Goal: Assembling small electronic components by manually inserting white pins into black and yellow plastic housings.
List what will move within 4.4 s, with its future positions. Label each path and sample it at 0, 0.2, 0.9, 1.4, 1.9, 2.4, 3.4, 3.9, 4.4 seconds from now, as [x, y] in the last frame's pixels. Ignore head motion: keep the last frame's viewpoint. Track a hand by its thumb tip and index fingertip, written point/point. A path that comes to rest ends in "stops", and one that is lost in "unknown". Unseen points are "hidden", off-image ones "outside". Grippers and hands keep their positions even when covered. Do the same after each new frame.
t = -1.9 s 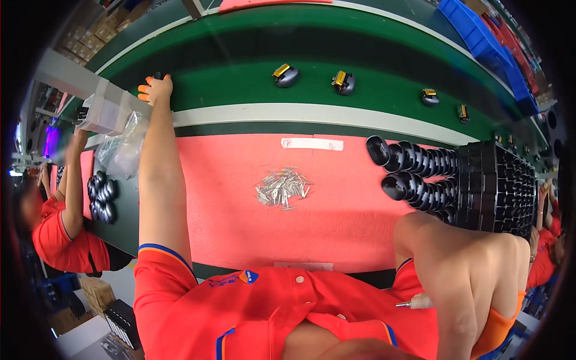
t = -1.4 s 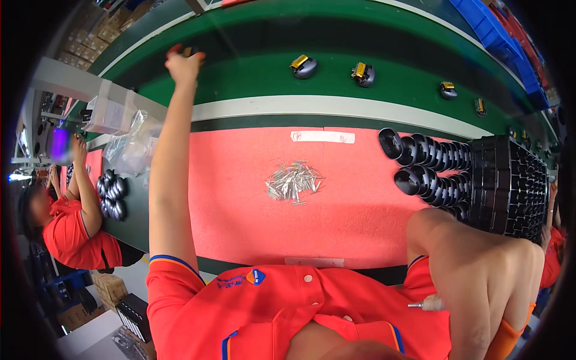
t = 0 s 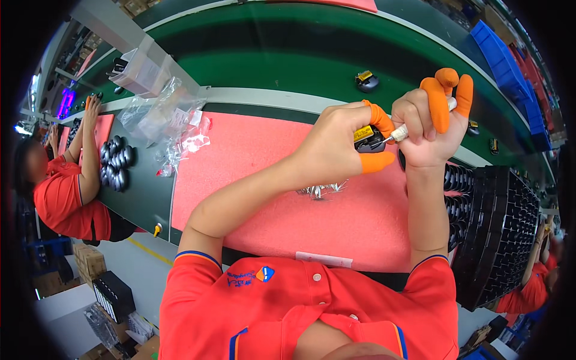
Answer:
white pin-pressing tool with metal tip: [419, 121] [416, 125] [402, 112] [324, 153] [330, 144] [327, 147] [319, 148] [346, 118] [330, 121]
black and yellow plastic housing: [369, 139] [369, 140] [310, 80] [289, 62] [300, 59] [370, 78] stops
black and yellow plastic housing: hidden hidden hidden hidden [140, 74] [140, 74] [263, 50] [280, 117] [265, 124]
left hand: [387, 158]/[384, 135] [384, 157]/[379, 135] [332, 89]/[339, 62] [289, 65]/[273, 50] [301, 72]/[278, 43] [298, 60]/[263, 36] [265, 63]/[256, 42] [294, 134]/[290, 109] [301, 134]/[290, 118]
right hand: [467, 80]/[453, 79] [466, 87]/[447, 84] [422, 66]/[391, 73] [316, 171]/[311, 156] [324, 160]/[321, 156] [321, 167]/[318, 161] [313, 159]/[304, 151] [318, 129]/[314, 121] [313, 121]/[313, 117]

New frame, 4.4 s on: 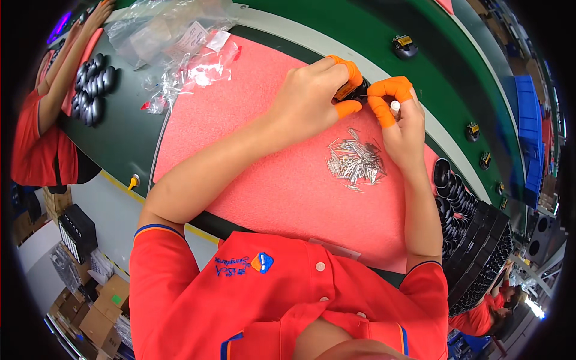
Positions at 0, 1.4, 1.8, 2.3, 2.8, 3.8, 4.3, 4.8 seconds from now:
white pin-pressing tool with metal tip: [395, 108] [427, 143] [429, 137] [340, 134] [340, 126] [405, 120] [402, 119] [393, 120]
black and yellow plastic housing: [352, 91] [390, 154] [397, 147] [417, 53] stops
black and yellow plastic housing: hidden hidden outside outside outside [352, 95] stops
left hand: [355, 105]/[352, 84] [374, 169]/[383, 148] [377, 152]/[383, 132] [364, 31]/[370, 5] outside [354, 114]/[364, 77] [355, 112]/[354, 88] [355, 112]/[351, 86]
right hand: [374, 98]/[377, 93] [475, 116]/[448, 94] [469, 114]/[450, 93] [341, 145]/[342, 129] [347, 135]/[345, 133] [369, 112]/[370, 102] [372, 112]/[373, 102] [367, 111]/[369, 91]

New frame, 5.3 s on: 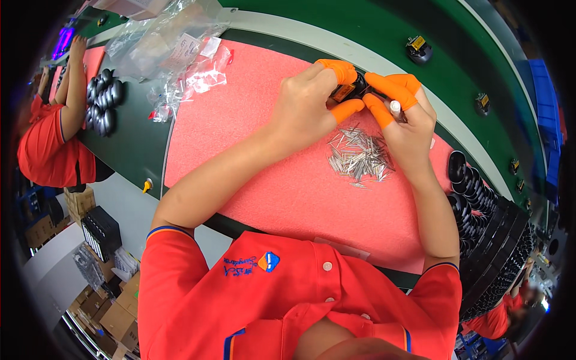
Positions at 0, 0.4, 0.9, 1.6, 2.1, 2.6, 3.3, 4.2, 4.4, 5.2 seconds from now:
white pin-pressing tool with metal tip: [395, 108] [389, 116] [391, 115] [374, 122] [460, 135] [458, 171] [383, 100] [402, 86] [391, 86] [388, 103]
black and yellow plastic housing: [349, 88] [347, 90] [348, 91] [354, 101] [392, 193] [401, 236] [413, 20] [436, 49] stops
black and yellow plastic housing: hidden hidden hidden hidden outside outside outside [333, 40] [338, 95] [338, 96]
left hand: [358, 103]/[350, 79] [358, 102]/[348, 80] [360, 102]/[349, 80] [357, 102]/[349, 75] [379, 146]/[388, 113] [389, 190]/[403, 171] [390, 29]/outside [323, 50]/[322, 13] [342, 108]/[338, 75] [344, 110]/[339, 83]
right hand: [371, 101]/[371, 78] [375, 101]/[371, 83] [373, 100]/[370, 79] [373, 114]/[370, 96] [518, 103]/[468, 41] [522, 127]/[525, 118] [377, 99]/[367, 92] [366, 96]/[360, 87] [360, 90]/[354, 80] [367, 98]/[364, 89]

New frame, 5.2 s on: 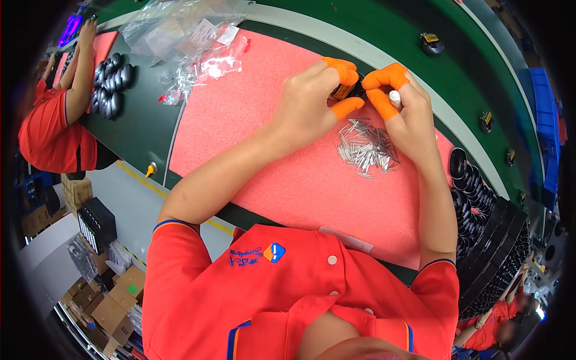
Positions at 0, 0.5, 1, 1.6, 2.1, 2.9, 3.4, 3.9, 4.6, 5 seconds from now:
white pin-pressing tool with metal tip: [395, 98] [392, 98] [388, 117] [389, 114] [423, 112] [474, 165] [378, 107] [395, 103] [419, 99] [419, 109]
black and yellow plastic housing: [349, 88] [350, 91] [347, 98] [355, 97] [383, 112] [461, 197] [415, 21] [411, 8] stops
black and yellow plastic housing: hidden hidden hidden hidden hidden outside outside [326, 17] [384, 95] [376, 95]
left hand: [353, 103]/[350, 77] [355, 105]/[349, 82] [359, 103]/[347, 84] [352, 100]/[344, 81] [356, 105]/[365, 68] [404, 160]/[418, 141] [384, 24]/[387, 2] outside [362, 102]/[364, 68] [370, 114]/[364, 86]
right hand: [376, 92]/[373, 84] [376, 95]/[373, 85] [376, 103]/[368, 88] [374, 101]/[365, 82] [394, 107]/[381, 85] [516, 143]/[509, 125] [373, 107]/[366, 100] [352, 121]/[349, 116] [386, 113]/[377, 98] [385, 100]/[385, 91]

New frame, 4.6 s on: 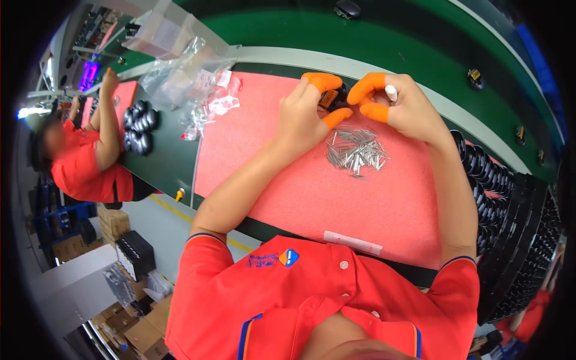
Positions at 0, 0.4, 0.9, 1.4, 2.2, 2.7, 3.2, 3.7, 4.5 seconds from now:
white pin-pressing tool with metal tip: [392, 93] [393, 102] [393, 102] [387, 115] [416, 97] [442, 115] [443, 115] [438, 83] [349, 129]
black and yellow plastic housing: [333, 98] [322, 101] [319, 100] [317, 99] [349, 112] [393, 149] [394, 147] [372, 43] [378, 38]
left hand: [345, 112]/[335, 81] [354, 120]/[340, 97] [355, 119]/[338, 98] [343, 117]/[330, 100] [353, 116]/[363, 89] [393, 156]/[398, 128] [392, 153]/[398, 128] [376, 61]/[363, 25] [249, 14]/[241, 10]
right hand: [365, 115]/[352, 104] [361, 103]/[358, 96] [362, 108]/[357, 101] [356, 108]/[345, 91] [432, 58]/[384, 43] [490, 74]/[448, 39] [483, 70]/[454, 42] [449, 43]/[408, 27] [356, 125]/[346, 121]

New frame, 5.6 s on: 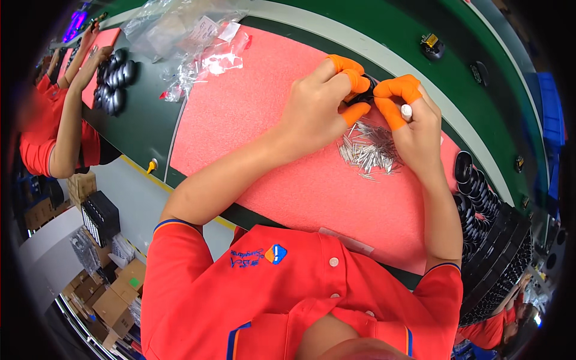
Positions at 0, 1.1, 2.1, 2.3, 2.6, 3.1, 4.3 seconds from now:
white pin-pressing tool with metal tip: [406, 112] [460, 147] [447, 111] [441, 106] [432, 111] [515, 143] hidden
black and yellow plastic housing: [362, 93] [421, 179] [397, 3] [407, 3] stops
left hand: [359, 105]/[362, 84] [400, 171]/[416, 145] [385, 21]/outside [385, 11]/outside outside unknown
right hand: [384, 101]/[384, 92] [515, 118]/[492, 87] [476, 80]/[459, 58] [458, 76]/[444, 55] [449, 79]/[435, 57] [538, 119]/[522, 80] unknown

